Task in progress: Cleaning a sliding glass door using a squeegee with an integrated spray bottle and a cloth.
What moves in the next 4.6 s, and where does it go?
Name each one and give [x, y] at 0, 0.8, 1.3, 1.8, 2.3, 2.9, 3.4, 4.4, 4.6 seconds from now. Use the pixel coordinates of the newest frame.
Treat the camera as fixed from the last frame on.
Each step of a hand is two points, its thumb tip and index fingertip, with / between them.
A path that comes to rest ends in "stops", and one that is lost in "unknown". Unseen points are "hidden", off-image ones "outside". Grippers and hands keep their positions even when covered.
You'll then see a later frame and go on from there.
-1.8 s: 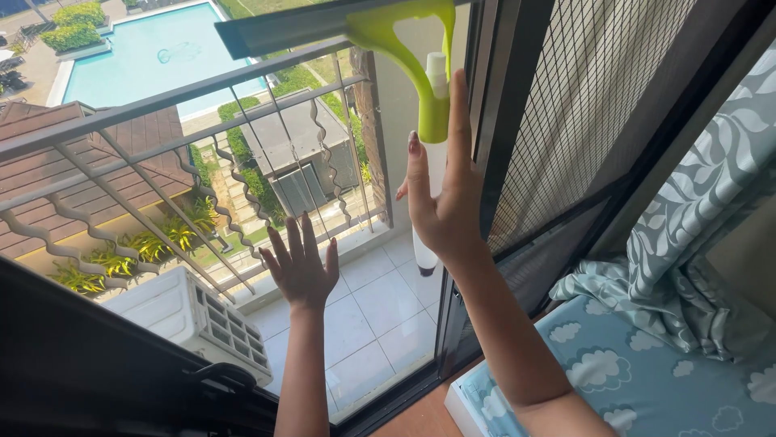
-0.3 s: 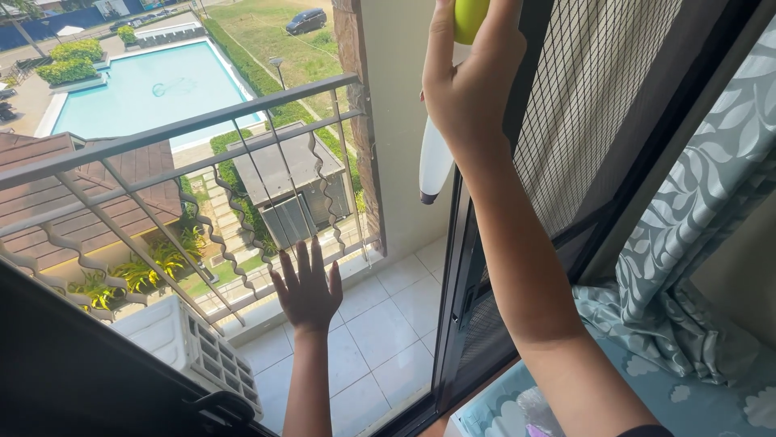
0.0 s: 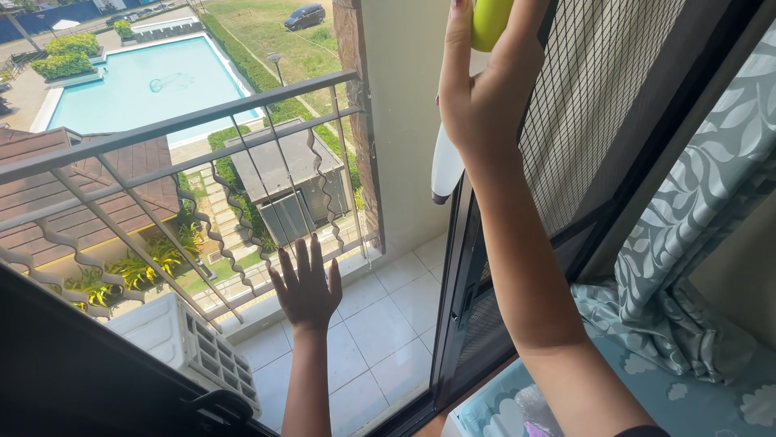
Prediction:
lime-green squeegee with white spray bottle handle: [487, 27] [454, 87] [441, 111] [422, 138] [400, 202] [394, 244] [404, 279] [350, 259] [309, 227]
left hand: [332, 262]/[313, 237] [331, 264]/[313, 239] [332, 264]/[314, 238] [330, 269]/[313, 241] [330, 274]/[310, 245] [322, 279]/[296, 254] [331, 297]/[305, 276] [308, 309]/[275, 292] [300, 309]/[262, 291]

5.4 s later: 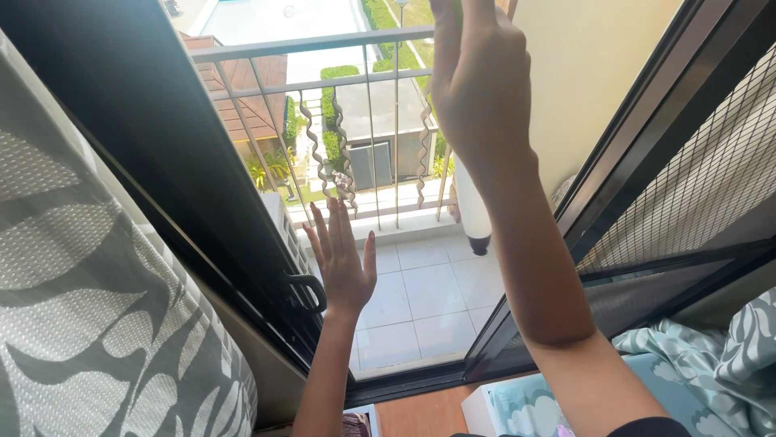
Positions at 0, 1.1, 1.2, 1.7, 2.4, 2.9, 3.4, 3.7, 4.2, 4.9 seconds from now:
lime-green squeegee with white spray bottle handle: [461, 36] [383, 152] [370, 124] [366, 79] [625, 10] [605, 139] [431, 236] [414, 243] [406, 98] [345, 91]
left hand: [370, 237]/[338, 206] [366, 244]/[331, 214] [365, 247]/[331, 218] [359, 252]/[324, 223] [407, 246]/[378, 212] [441, 251]/[418, 216] [421, 265]/[400, 229] [402, 268]/[379, 234] [380, 260]/[344, 232] [380, 263]/[346, 235]
right hand: [442, 8]/outside [362, 137]/[373, 90] [347, 110]/[363, 64] [349, 59]/[370, 14] outside [590, 121]/[637, 94] [416, 229]/[431, 211] [399, 235]/[409, 214] [384, 83]/[390, 43] outside

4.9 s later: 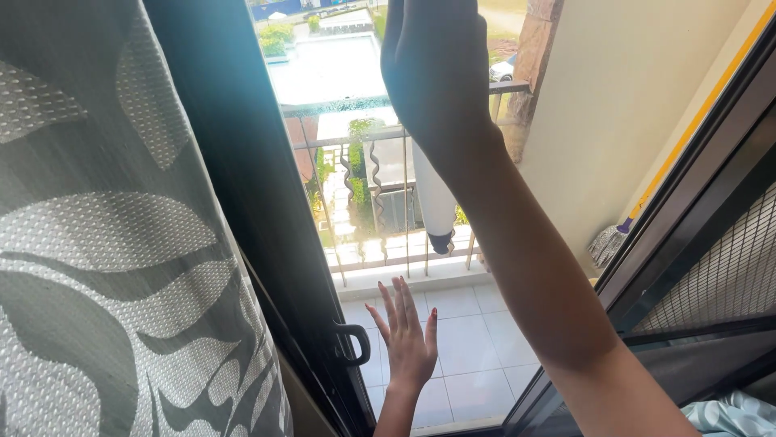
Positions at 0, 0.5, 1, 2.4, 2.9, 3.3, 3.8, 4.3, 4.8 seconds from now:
lime-green squeegee with white spray bottle handle: [430, 146] [422, 109] [422, 206] [420, 302] [497, 272] [624, 153] [656, 162] [674, 123] [596, 241]
left hand: [433, 315]/[401, 284] [435, 319]/[402, 290] [449, 355]/[446, 323] [435, 412]/[457, 412] [474, 372]/[488, 357] [494, 327]/[503, 307] [505, 331]/[512, 316] [523, 337]/[534, 326] [518, 340]/[529, 329]
right hand: [402, 3]/[408, 3] [402, 102]/[407, 78] [399, 199]/[401, 156] [404, 306]/[405, 270] [467, 307]/[517, 268] [589, 182]/[637, 141] [674, 79]/[642, 116] [636, 166]/[722, 100] [569, 281]/[617, 238]

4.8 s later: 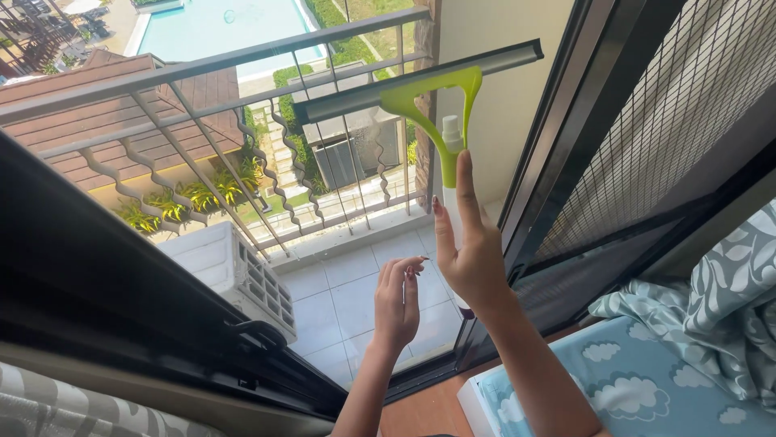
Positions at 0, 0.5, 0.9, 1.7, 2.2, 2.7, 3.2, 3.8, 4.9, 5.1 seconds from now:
lime-green squeegee with white spray bottle handle: [452, 165] [431, 223] [433, 241] [447, 267] [402, 278] [335, 314] [325, 314] [321, 340] [469, 304] [455, 306]
left hand: [410, 272]/[419, 259] [415, 273]/[421, 261] [427, 281]/[428, 270] [434, 301]/[445, 295] [402, 319]/[399, 295] [342, 349]/[344, 320] [340, 340]/[366, 336] [366, 367]/[361, 348] [442, 335]/[455, 336] [433, 335]/[445, 328]
right hand: [436, 209]/[468, 159] [421, 257]/[442, 220] [423, 270]/[442, 238] [440, 295]/[457, 259] [392, 303]/[403, 261] [321, 312]/[324, 283] [308, 310]/[314, 295] [310, 344]/[311, 328] [451, 298]/[467, 290] [439, 305]/[458, 290]

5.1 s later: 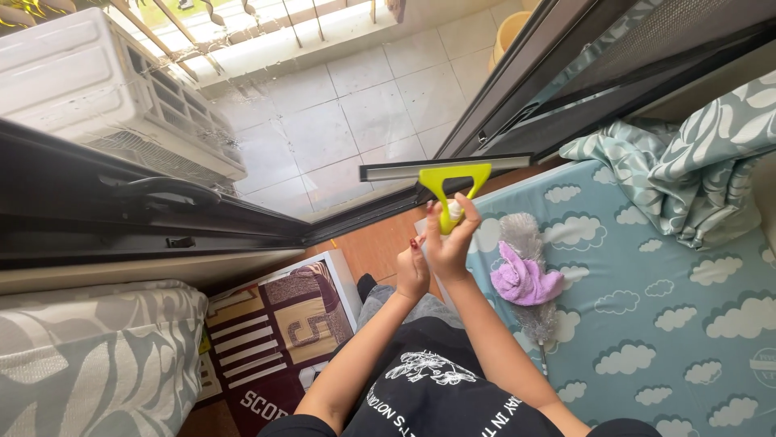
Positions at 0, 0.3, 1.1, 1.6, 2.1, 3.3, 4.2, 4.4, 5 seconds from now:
lime-green squeegee with white spray bottle handle: [451, 216] [389, 205] [227, 144] [256, 159] [293, 179] [327, 201] [357, 213] [373, 201] [409, 141]
left hand: [417, 242]/[431, 231] [371, 233]/[392, 219] [236, 219]/[283, 208] [263, 211]/[293, 195] [299, 219]/[321, 210] [328, 233]/[344, 222] [352, 243]/[369, 237] [362, 234]/[381, 234] [391, 182]/[411, 190]
right hand: [431, 213]/[459, 198] [394, 225]/[400, 204] [216, 186]/[204, 197] [237, 194]/[231, 201] [277, 202]/[273, 208] [318, 212]/[316, 220] [348, 231]/[341, 227] [369, 215]/[357, 218] [411, 156]/[398, 161]

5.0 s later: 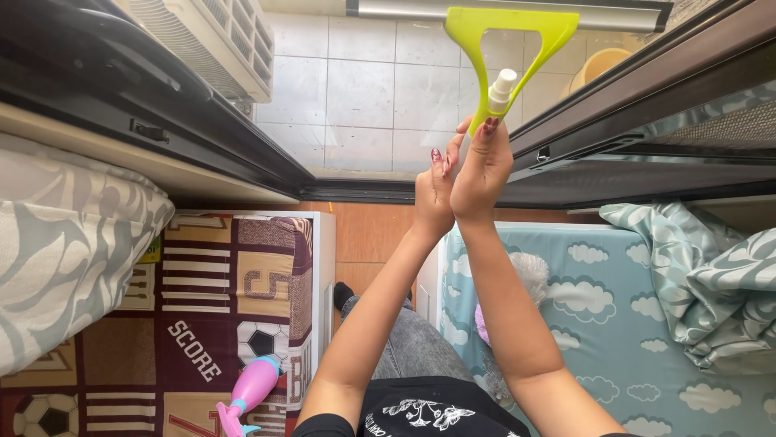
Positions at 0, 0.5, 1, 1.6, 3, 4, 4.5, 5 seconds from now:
lime-green squeegee with white spray bottle handle: [495, 107] [468, 132] [448, 156] [451, 164] [473, 151] [461, 186] [458, 188] [440, 184]
left hand: [436, 159]/[454, 180] [427, 170]/[443, 187] [415, 191]/[431, 203] [415, 201]/[433, 214] [430, 184]/[441, 200] [469, 194]/[466, 182] [461, 201]/[461, 184] [442, 190]/[452, 171]
right hand: [490, 128]/[463, 131] [465, 144]/[447, 149] [447, 163]/[432, 172] [451, 173]/[433, 182] [480, 159]/[452, 165] [475, 198]/[448, 207] [474, 205]/[448, 197] [455, 226]/[424, 229]

